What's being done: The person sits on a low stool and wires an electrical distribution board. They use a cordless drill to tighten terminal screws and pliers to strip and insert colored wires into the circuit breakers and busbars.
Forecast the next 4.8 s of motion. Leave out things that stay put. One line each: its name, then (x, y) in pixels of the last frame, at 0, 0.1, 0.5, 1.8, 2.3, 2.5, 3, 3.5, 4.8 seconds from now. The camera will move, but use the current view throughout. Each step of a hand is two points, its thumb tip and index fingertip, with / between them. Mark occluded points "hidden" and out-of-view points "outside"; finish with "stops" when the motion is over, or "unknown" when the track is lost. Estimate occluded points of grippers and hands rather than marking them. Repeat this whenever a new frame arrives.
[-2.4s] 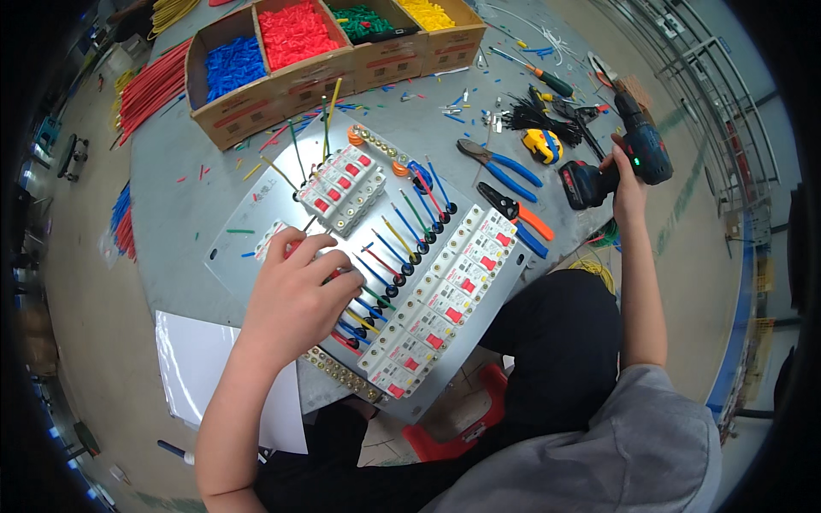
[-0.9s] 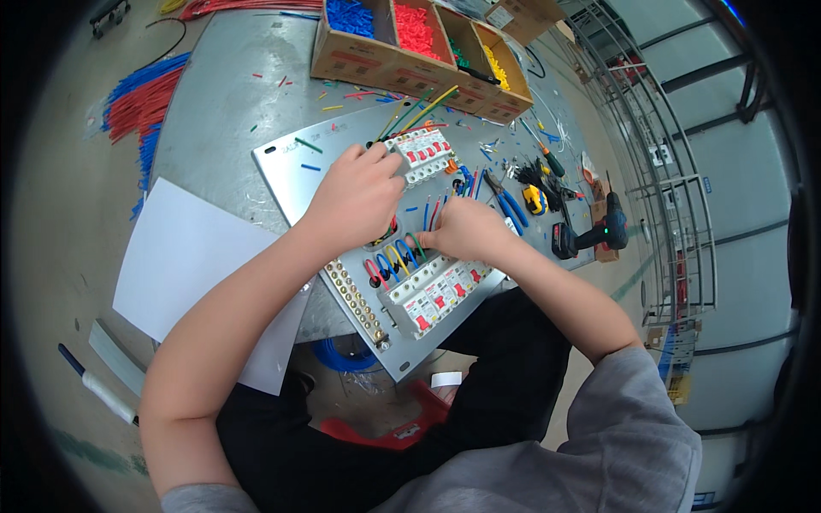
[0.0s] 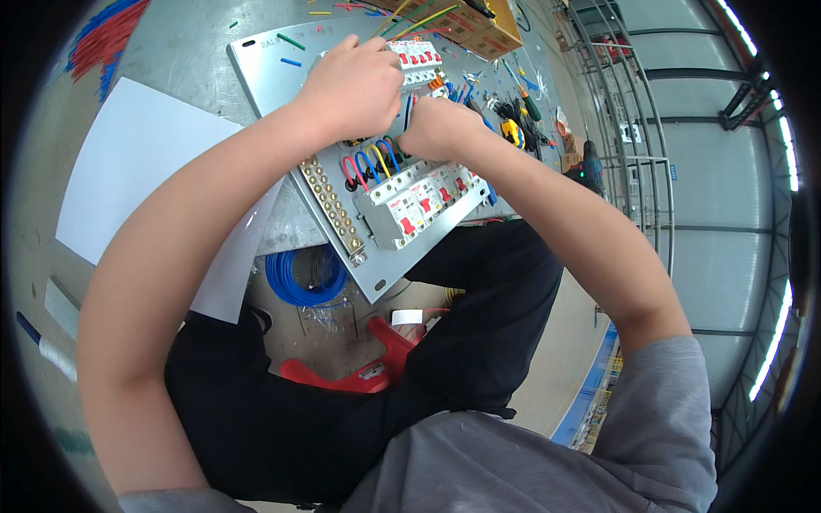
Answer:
short blue wire: (409, 113) (404, 109) (402, 125) (385, 139) (391, 150) (394, 141) (402, 151) (396, 145) (402, 139)
left hand: (388, 92)/(375, 94) (388, 92)/(377, 93) (370, 89)/(381, 79) (387, 143)/(373, 119) (379, 145)/(374, 128) (386, 146)/(382, 133) (386, 145)/(383, 141) (378, 139)/(378, 131) (382, 130)/(390, 129)
right hand: (411, 145)/(421, 140) (410, 141)/(419, 139) (423, 139)/(428, 141) (393, 124)/(394, 113) (431, 162)/(430, 153) (423, 149)/(424, 142) (423, 152)/(420, 156) (404, 162)/(400, 160) (404, 149)/(398, 152)

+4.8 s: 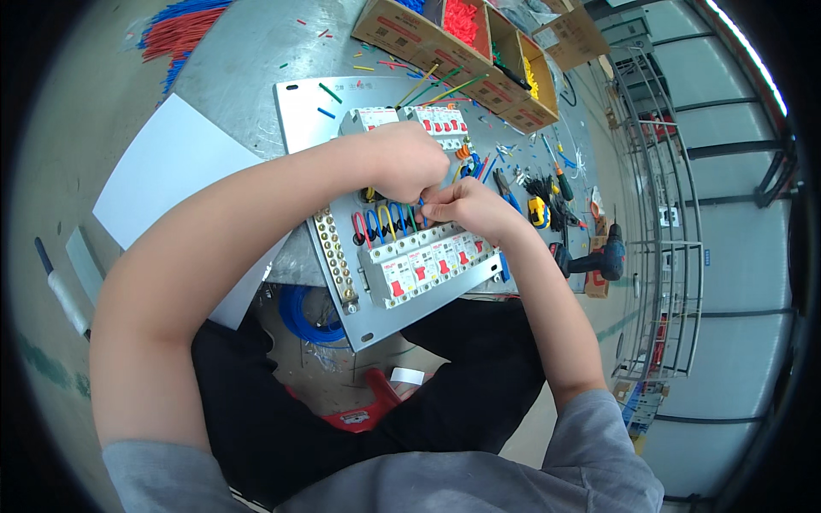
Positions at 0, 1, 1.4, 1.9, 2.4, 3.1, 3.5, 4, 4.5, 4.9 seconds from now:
short blue wire: (422, 204) (408, 208) (405, 211) (407, 202) (412, 195) (420, 200) (419, 202) (424, 199) (423, 210) (434, 201)
left hand: (402, 192)/(412, 193) (381, 179)/(397, 186) (388, 199)/(391, 200) (390, 193)/(398, 195) (394, 189)/(396, 186) (400, 201)/(407, 189) (397, 190)/(404, 188) (404, 197)/(409, 192) (402, 193)/(405, 190) (408, 190)/(405, 183)
right hand: (422, 214)/(416, 216) (423, 215)/(418, 220) (412, 218)/(409, 224) (412, 206)/(413, 215) (417, 198)/(412, 200) (421, 196)/(421, 200) (425, 213)/(419, 214) (427, 198)/(424, 207) (422, 210)/(419, 214) (422, 196)/(425, 199)

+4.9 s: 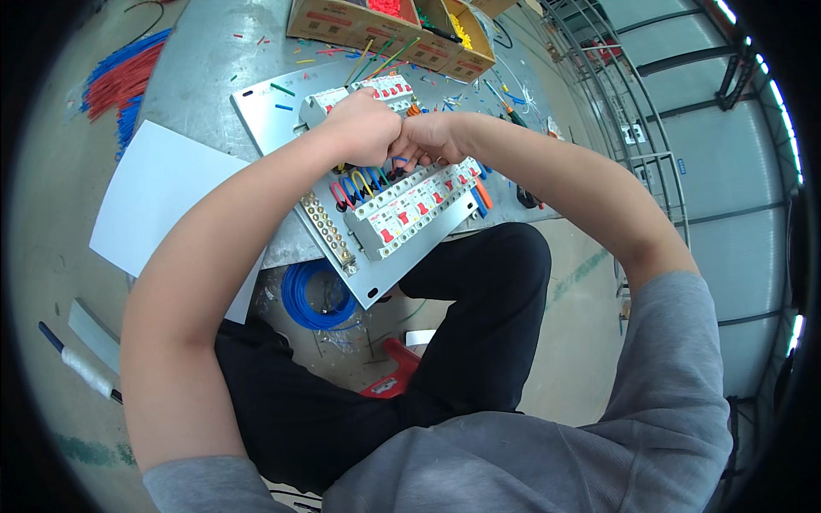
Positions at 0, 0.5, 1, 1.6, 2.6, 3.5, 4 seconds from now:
blue and black cordless drill: (527, 196) (527, 196) (527, 196) (527, 196) (527, 196) (598, 170) (563, 173)
short blue wire: (399, 159) (388, 162) (382, 161) (381, 163) (387, 181) (392, 191) hidden
left hand: (373, 155)/(369, 151) (368, 153)/(369, 153) (363, 150)/(364, 156) (360, 149)/(364, 153) (376, 175)/(371, 179) (385, 185)/(383, 191) (385, 182)/(385, 189)
right hand: (386, 158)/(390, 160) (389, 168)/(391, 177) (387, 168)/(386, 172) (387, 171)/(383, 175) (434, 161)/(432, 165) (593, 167)/(587, 161) (571, 222)/(558, 180)

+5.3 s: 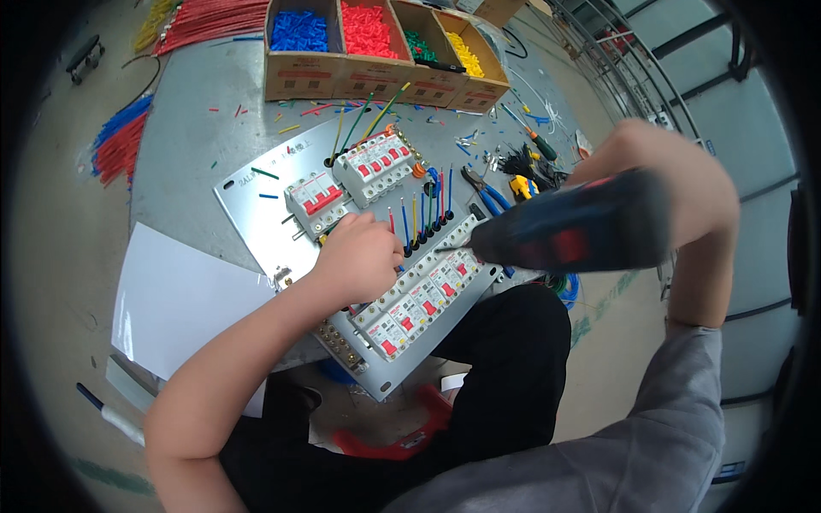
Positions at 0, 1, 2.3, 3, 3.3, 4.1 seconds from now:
blue and black cordless drill: (590, 228) (573, 215) (559, 168) stops
short blue wire: (400, 268) (370, 269) stops
left hand: (387, 262)/(388, 265) (332, 254)/(358, 249) (378, 319)/(365, 268) (349, 344)/(355, 280) (352, 342)/(356, 274) (369, 340)/(345, 299)
right hand: (613, 235)/(575, 189) (557, 204)/(557, 200) (452, 277)/(450, 221) (455, 254)/(455, 242) (448, 303)/(440, 250) (442, 310)/(427, 270)

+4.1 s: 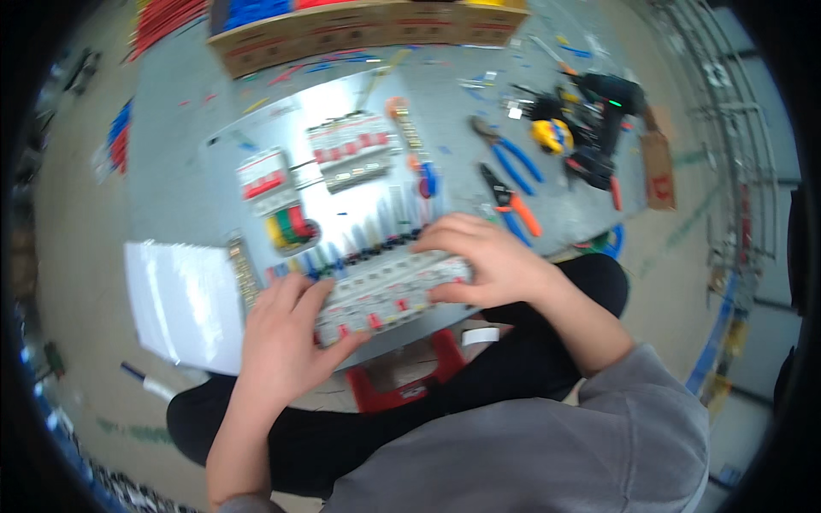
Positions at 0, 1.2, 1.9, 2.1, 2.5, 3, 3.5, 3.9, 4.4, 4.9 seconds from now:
metal distribution board with breakers: (349, 231) (346, 248) stops
short red wire: (349, 244) (359, 248) (343, 241) (341, 240) (365, 257) (361, 243) (368, 248) (380, 242) (375, 230) (379, 231)
left hand: (347, 330)/(323, 288) (359, 275)/(341, 255) (362, 252)/(352, 247) (358, 249)/(351, 244) (361, 252)/(354, 245) (340, 247)/(355, 238) (356, 248)/(350, 243) (361, 246)/(355, 241) (363, 238)/(359, 233) (359, 227)/(353, 223)
right hand: (434, 299)/(421, 251) (348, 237)/(341, 218) (342, 229)/(351, 226) (344, 233)/(346, 227) (383, 274)/(379, 260) (358, 244)/(367, 251) (365, 244)/(371, 248) (391, 259)/(399, 258) (376, 232)/(381, 243) (390, 243)/(400, 243)

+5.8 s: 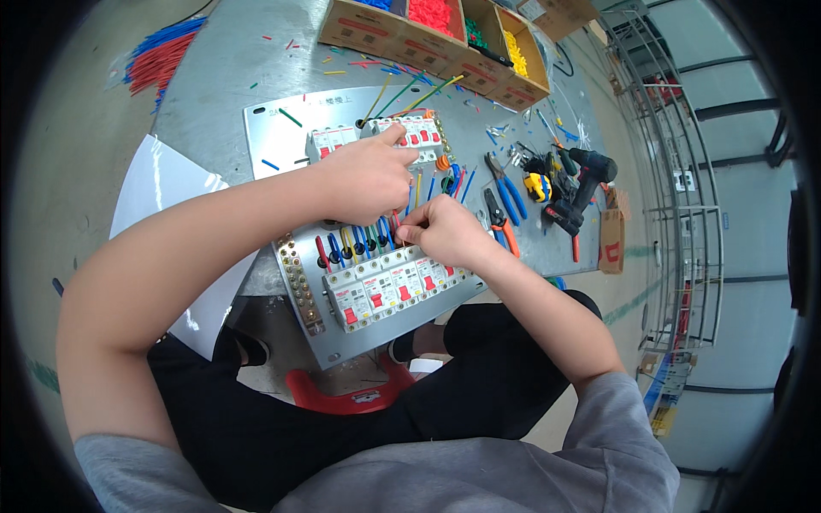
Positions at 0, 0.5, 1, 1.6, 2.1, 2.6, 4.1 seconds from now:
blue and black cordless drill: (588, 183) (588, 183) (588, 183) (588, 183) (611, 174) (602, 252) (615, 243)
short red wire: (396, 223) (398, 236) (391, 226) (391, 241) (395, 245) hidden (403, 243)
left hand: (373, 205)/(374, 206) (378, 206)/(377, 211) (369, 203)/(371, 208) (376, 231)/(384, 228) (391, 232)/(389, 238) stops
right hand: (402, 235)/(401, 240) (400, 228)/(402, 243) (398, 232)/(402, 246) (592, 203)/(600, 212) (611, 164)/(608, 172) (599, 299)/(598, 277) (618, 253)/(604, 222)

